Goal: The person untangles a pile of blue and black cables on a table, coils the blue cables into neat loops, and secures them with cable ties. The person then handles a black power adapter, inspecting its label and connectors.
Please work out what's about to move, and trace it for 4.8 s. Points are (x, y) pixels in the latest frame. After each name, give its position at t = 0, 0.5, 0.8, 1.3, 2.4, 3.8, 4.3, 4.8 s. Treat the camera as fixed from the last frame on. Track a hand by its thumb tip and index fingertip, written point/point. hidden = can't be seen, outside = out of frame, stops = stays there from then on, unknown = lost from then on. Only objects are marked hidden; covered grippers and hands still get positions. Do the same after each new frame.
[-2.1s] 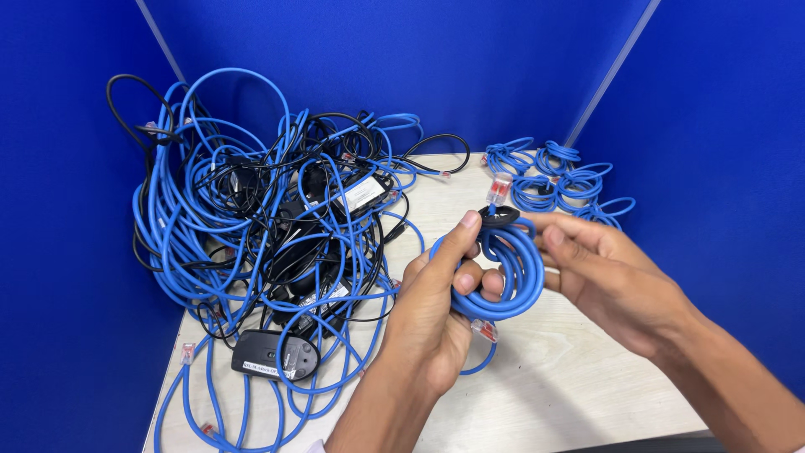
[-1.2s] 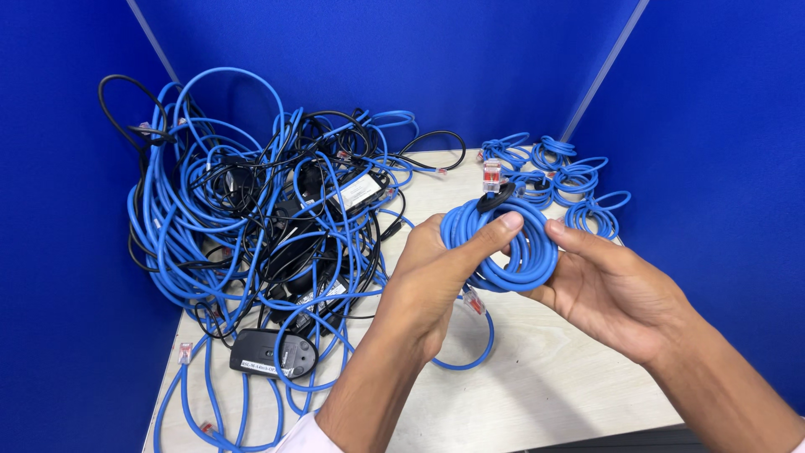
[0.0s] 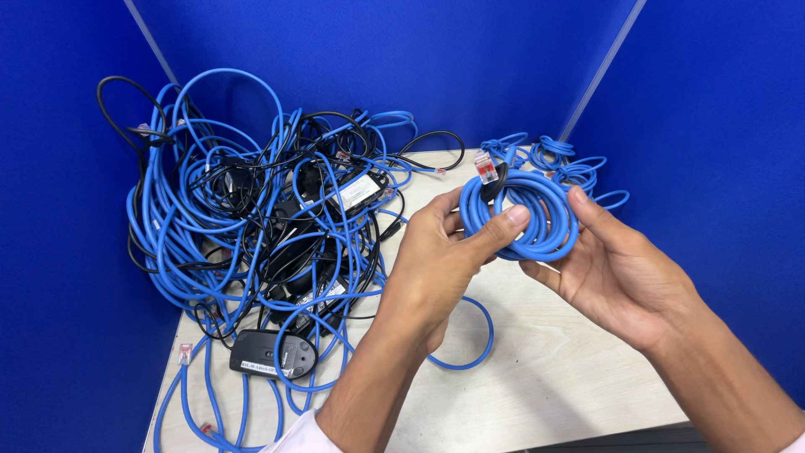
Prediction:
coiled blue ethernet cable with black ring: (518, 216) (503, 201) (506, 227) (515, 212) (502, 217) (480, 233) (452, 239) (491, 245)
left hand: (523, 215)/(506, 204) (516, 226)/(488, 215) (512, 246)/(488, 209) (518, 211)/(478, 223) (496, 243)/(465, 204) (453, 253)/(457, 217) (434, 234)/(420, 210) (470, 251)/(460, 234)
right hand: (577, 191)/(538, 196) (584, 182)/(517, 208) (542, 214)/(511, 231) (555, 210)/(523, 224) (537, 221)/(545, 205) (521, 264)/(522, 293) (535, 266)/(538, 295) (564, 224)/(553, 231)

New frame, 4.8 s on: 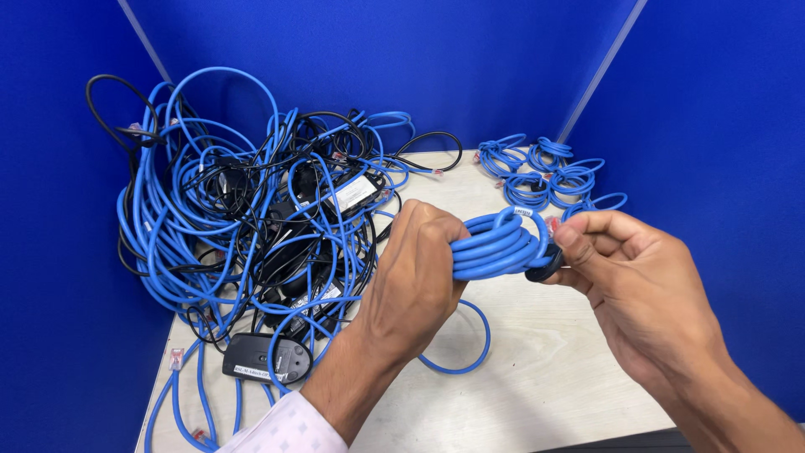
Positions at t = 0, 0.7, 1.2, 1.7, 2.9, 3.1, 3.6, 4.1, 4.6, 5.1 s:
coiled blue ethernet cable with black ring: (491, 247) (497, 270) (489, 253) (495, 245) (495, 249) (488, 257) (500, 258) (540, 280) (565, 279) (551, 246)
left hand: (470, 253)/(461, 237) (468, 273)/(479, 241) (465, 258)/(452, 222) (469, 261)/(451, 226) (493, 265)/(463, 243) (484, 253)/(457, 251) (514, 252)/(489, 269) (500, 259)/(508, 270) (558, 281)/(529, 267) (553, 242)/(529, 240)
right hand: (564, 227)/(552, 233) (539, 264)/(523, 260) (558, 239)/(567, 216) (566, 214)/(568, 216) (562, 199)/(535, 221) (594, 189)/(534, 224) (547, 264)/(530, 258) (581, 276)/(558, 283) (611, 273)/(597, 278) (590, 239)/(582, 240)

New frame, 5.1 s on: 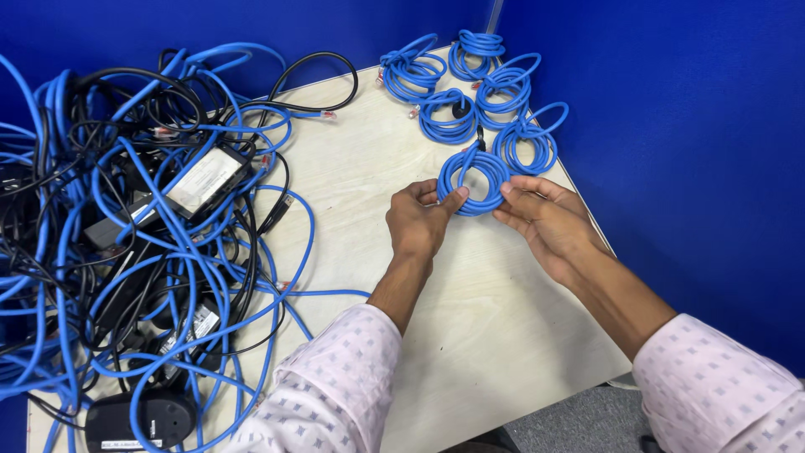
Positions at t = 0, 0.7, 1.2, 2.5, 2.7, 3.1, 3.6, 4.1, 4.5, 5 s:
coiled blue ethernet cable with black ring: (473, 182) (465, 170) (469, 175) (469, 176) (458, 172) stops
left hand: (465, 193)/(440, 190) (458, 173)/(435, 172) (469, 174)/(438, 179) (456, 171)/(421, 179) (454, 174)/(419, 180) (435, 201)/(403, 206) (338, 275)/(309, 273) (136, 448)/(131, 429) outside outside
right hand: (507, 185)/(501, 181) (497, 169)/(496, 166) (498, 172)/(500, 175) (508, 174)/(507, 177) (513, 175)/(512, 181) (496, 193)/(499, 200) (396, 261)/(398, 260) (205, 383)/(214, 379) outside outside

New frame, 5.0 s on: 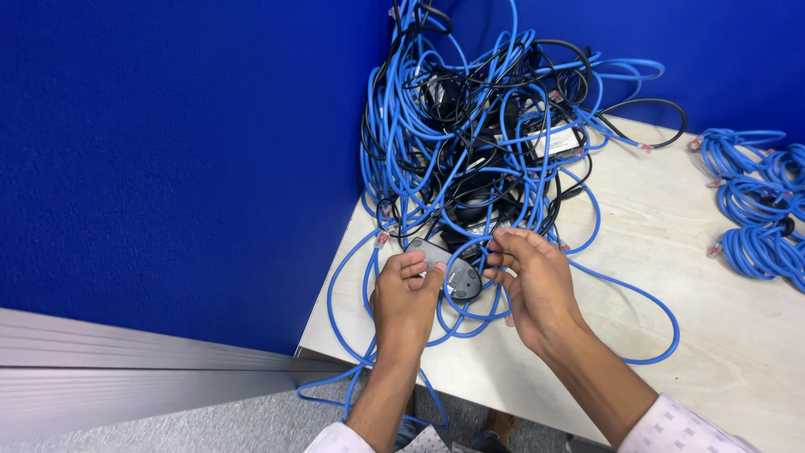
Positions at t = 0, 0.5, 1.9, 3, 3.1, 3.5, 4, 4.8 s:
loose blue ethernet cable: hidden (522, 232) (609, 301) (549, 169) (546, 144) (506, 167) (486, 158) (486, 158)
left hand: (442, 266)/(421, 256) (413, 292)/(398, 284) (561, 335)/(566, 323) (532, 142)/(497, 208) (515, 123)/(492, 196) (477, 164)/(483, 200) (428, 170)/(397, 164) (412, 150)/(403, 150)
right hand: (500, 233)/(496, 238) (505, 250)/(503, 252) (650, 255)/(631, 269) (551, 250)/(548, 225) (557, 247)/(557, 231) (568, 275)/(589, 233) (562, 261)/(563, 223) (534, 151)/(524, 146)

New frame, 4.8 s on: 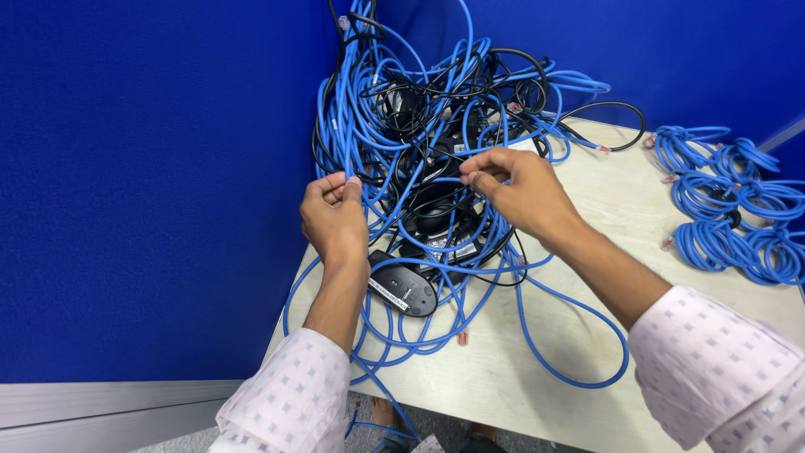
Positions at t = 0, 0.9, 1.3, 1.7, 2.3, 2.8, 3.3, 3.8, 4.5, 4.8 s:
black power adapter with white label: (402, 106) (402, 106) (402, 106) (402, 106) (411, 102) (412, 100) (417, 107) (436, 140) (549, 211) (566, 248)
thin black bundled cord: (450, 111) (426, 108) (500, 82) (650, 156) (576, 248) (564, 233) (559, 256) (554, 299) stops
left hand: (354, 179)/(345, 179) (344, 190)/(336, 191) (356, 191)/(335, 189) (416, 178)/(406, 167) (432, 118)/(413, 115) (431, 122)/(411, 127) (414, 115)/(407, 120) (465, 183)/(457, 172) (504, 270)/(491, 235) (491, 242)/(491, 221)
right hand: (473, 177)/(465, 172) (415, 122)/(421, 107) (521, 60)/(505, 72) (668, 107)/(684, 154) (562, 253)/(565, 274) (545, 270)/(536, 264) (548, 258)/(533, 244) (511, 159)/(492, 172) (548, 224)/(538, 227) (569, 256)/(562, 256)

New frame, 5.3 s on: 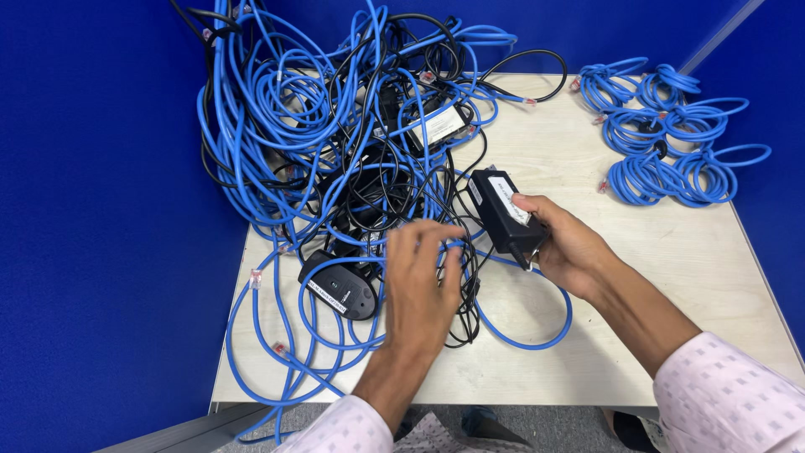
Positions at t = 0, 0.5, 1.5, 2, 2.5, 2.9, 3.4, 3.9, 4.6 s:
black power adapter with white label: (507, 210) (480, 216) (412, 291) stops
thick black cable: hidden hidden (413, 216) (532, 225) (510, 263) (481, 246) (525, 276) (490, 258) (497, 270)
left hand: (447, 254)/(445, 226) (524, 276)/(510, 257) (367, 207)/(385, 229) (382, 198)/(371, 202) (399, 202)/(421, 211) (445, 217)/(464, 246) (410, 180)/(430, 200) (440, 209)/(463, 236) (408, 174)/(426, 195)
right hand: (519, 197)/(508, 210) (494, 203)/(486, 228) (408, 212)/(415, 209) (599, 223)/(606, 215) (475, 202)/(521, 221) (431, 185)/(449, 213) (471, 215)/(510, 241) (432, 189)/(435, 208) (453, 162)/(457, 195)

